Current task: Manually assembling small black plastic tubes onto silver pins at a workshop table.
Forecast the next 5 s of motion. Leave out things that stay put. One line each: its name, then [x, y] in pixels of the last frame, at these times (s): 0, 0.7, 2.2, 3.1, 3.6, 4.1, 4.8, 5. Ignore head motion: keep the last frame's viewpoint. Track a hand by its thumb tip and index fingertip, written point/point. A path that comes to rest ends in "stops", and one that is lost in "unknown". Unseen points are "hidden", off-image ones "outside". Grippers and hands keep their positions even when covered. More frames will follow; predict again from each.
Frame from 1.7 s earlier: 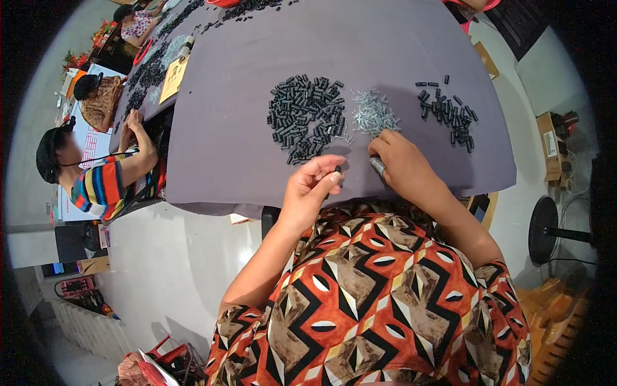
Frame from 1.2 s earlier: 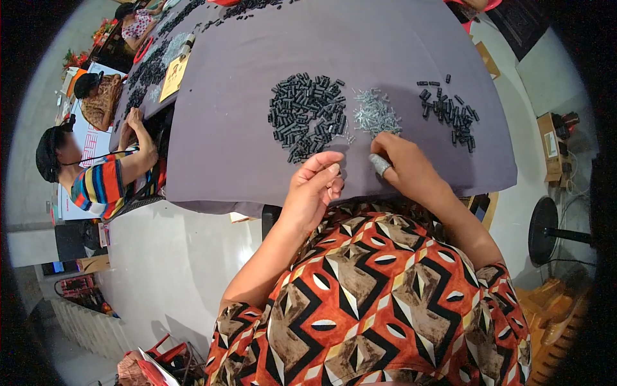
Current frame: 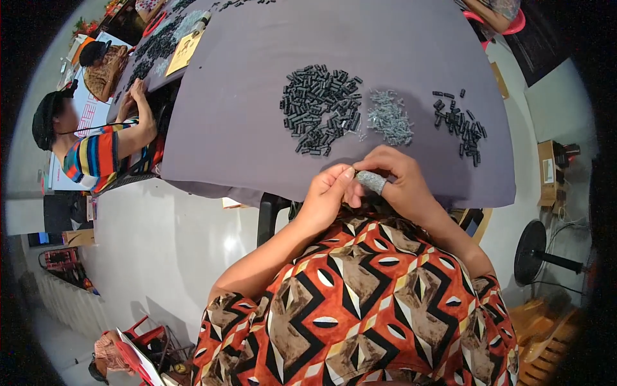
small black plastic tube: [354, 172] [323, 167] [351, 163] [357, 190] [353, 169] [354, 167] [356, 165] [359, 171]
left hand: [348, 168]/[357, 185] [316, 166]/[322, 170] [342, 164]/[348, 163] [353, 191]/[360, 189] [345, 172]/[351, 171] [348, 177]/[356, 181] [349, 169]/[357, 167] [350, 175]/[356, 172]
right hand: [369, 177]/[361, 171] [343, 155]/[335, 148] [359, 168]/[362, 164] [373, 191]/[370, 182] [368, 165]/[353, 144] [362, 180]/[366, 174] [359, 187]/[360, 166] [358, 189]/[361, 164]

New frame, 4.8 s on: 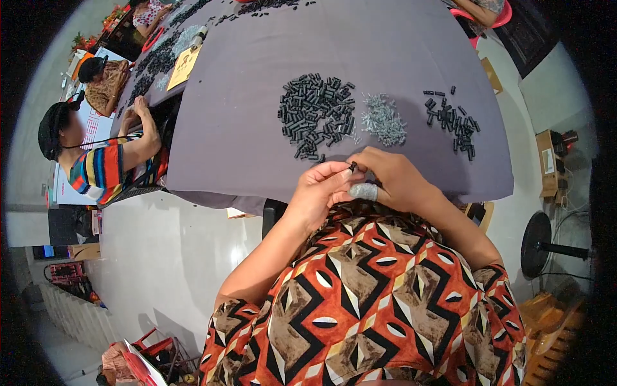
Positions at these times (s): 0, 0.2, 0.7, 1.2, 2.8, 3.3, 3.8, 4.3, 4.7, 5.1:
small black plastic tube: hidden hidden hidden hidden hidden hidden hidden [326, 154] [341, 159] [350, 171]
small silver pin: hidden hidden hidden hidden hidden hidden hidden [349, 143] [350, 156] hidden
left hand: [346, 171]/[354, 169] [348, 177]/[353, 174] [352, 180]/[358, 180] [356, 185]/[363, 187] [324, 208]/[333, 198] [317, 159]/[319, 153] [316, 164]/[316, 157] [327, 158]/[324, 153] [335, 165]/[339, 156] [345, 174]/[348, 167]
right hand: [357, 188]/[357, 168] [356, 190]/[357, 166] [355, 192]/[361, 177] [354, 197]/[362, 183] [364, 129]/[358, 126] [357, 141]/[351, 138] [353, 144]/[349, 138] [366, 149]/[358, 140] [366, 162]/[359, 154] [361, 175]/[360, 162]

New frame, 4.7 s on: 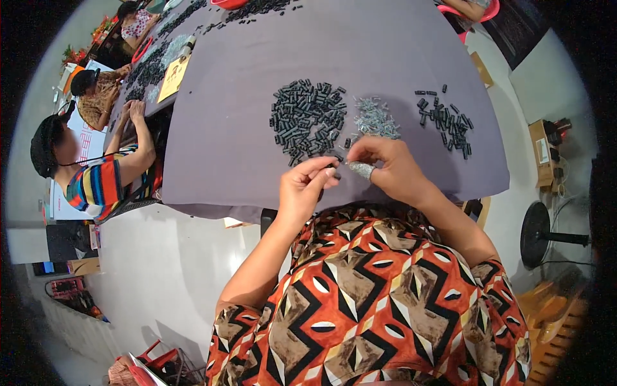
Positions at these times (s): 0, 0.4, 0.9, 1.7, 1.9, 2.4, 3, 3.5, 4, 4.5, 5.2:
small black plastic tube: [335, 165] [345, 177] [347, 190] [332, 167] [335, 169] [347, 186] [352, 165] hidden hidden hidden hidden
left hand: [330, 172]/[333, 162] [340, 180]/[343, 173] [344, 194]/[348, 187] [331, 173]/[332, 167] [334, 175]/[335, 169] [342, 182]/[348, 183] [343, 166]/[346, 165] [341, 166]/[345, 164] [315, 210]/[312, 209] [313, 186]/[308, 179] [309, 178]/[300, 171]
right hand: [360, 167]/[353, 159] [356, 180]/[354, 167] [356, 191]/[354, 176] [349, 162]/[348, 155] [344, 173]/[346, 163] [368, 186]/[357, 181] [356, 181]/[348, 155] [349, 182]/[352, 166] [379, 160]/[384, 158] [387, 145]/[389, 144] [384, 150]/[384, 142]

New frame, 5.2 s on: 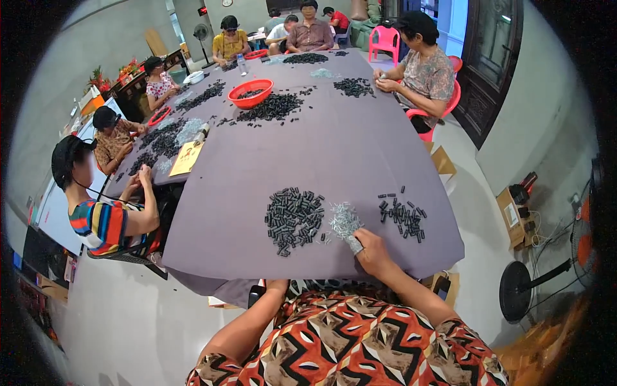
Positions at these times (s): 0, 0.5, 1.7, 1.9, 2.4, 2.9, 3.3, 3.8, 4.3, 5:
small black plastic tube: hidden hidden hidden hidden [329, 259] [329, 264] [325, 268] [327, 270] [330, 272] hidden
left hand: [290, 269]/[283, 263] [288, 272]/[280, 268] [320, 266]/[329, 267] [320, 269]/[329, 270] [320, 258]/[328, 259] [323, 264]/[330, 263] [317, 264]/[328, 267] [323, 269]/[329, 271] [322, 268]/[334, 271] [321, 239]/[319, 234]
right hand: [352, 242]/[353, 237] [353, 244]/[352, 237] [323, 262]/[318, 258] [323, 266]/[319, 259] [328, 271]/[324, 252] [327, 275]/[327, 260] [325, 276]/[330, 264] [326, 280]/[330, 268] [329, 282]/[325, 265] [351, 236]/[347, 226]

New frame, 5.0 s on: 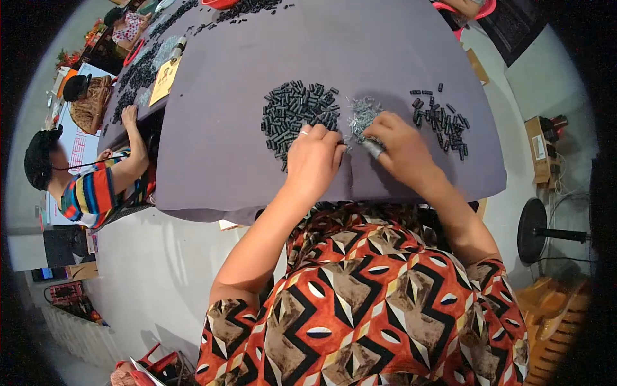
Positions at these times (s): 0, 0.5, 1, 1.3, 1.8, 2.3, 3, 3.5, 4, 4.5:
small black plastic tube: hidden hidden [320, 157] [325, 162] [335, 177] [336, 173] [330, 158] [323, 165] [332, 174] [336, 196]
left hand: [337, 147]/[334, 141] [323, 148]/[321, 139] [319, 162]/[322, 155] [322, 168]/[326, 161] [331, 182]/[334, 172] [331, 180]/[334, 170] [326, 164]/[329, 156] [318, 170]/[323, 163] [330, 179]/[333, 172] [333, 200]/[336, 189]
right hand: [377, 144]/[372, 132] [354, 134]/[351, 133] [359, 141]/[352, 130] [336, 165]/[332, 156] [344, 176]/[342, 167] [345, 177]/[343, 165] [365, 148]/[353, 137] [342, 162]/[334, 153] [340, 175]/[336, 164] [343, 196]/[334, 181]

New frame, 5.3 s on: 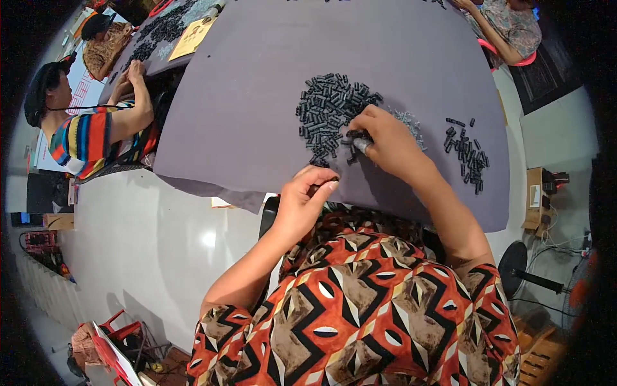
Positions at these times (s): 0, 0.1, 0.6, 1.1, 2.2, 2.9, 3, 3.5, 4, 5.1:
small black plastic tube: [335, 179] [335, 180] [337, 179] [334, 175] [361, 177] [377, 174] [379, 174] [389, 172] hidden hidden
left hand: [332, 184]/[335, 180] [333, 185]/[335, 180] [335, 184]/[336, 180] [332, 179]/[336, 175] [356, 180]/[361, 180] [361, 187]/[364, 185] [361, 185]/[364, 184] [354, 179]/[352, 170] [319, 131]/[314, 97] [328, 156]/[336, 145]
right hand: [363, 142]/[355, 130] [358, 141]/[351, 130] [345, 131]/[340, 127] [358, 147]/[359, 140] [379, 194]/[373, 157] [359, 198]/[368, 183] [358, 197]/[367, 182] [382, 176]/[393, 165] [450, 140]/[458, 126] [390, 184]/[380, 166]

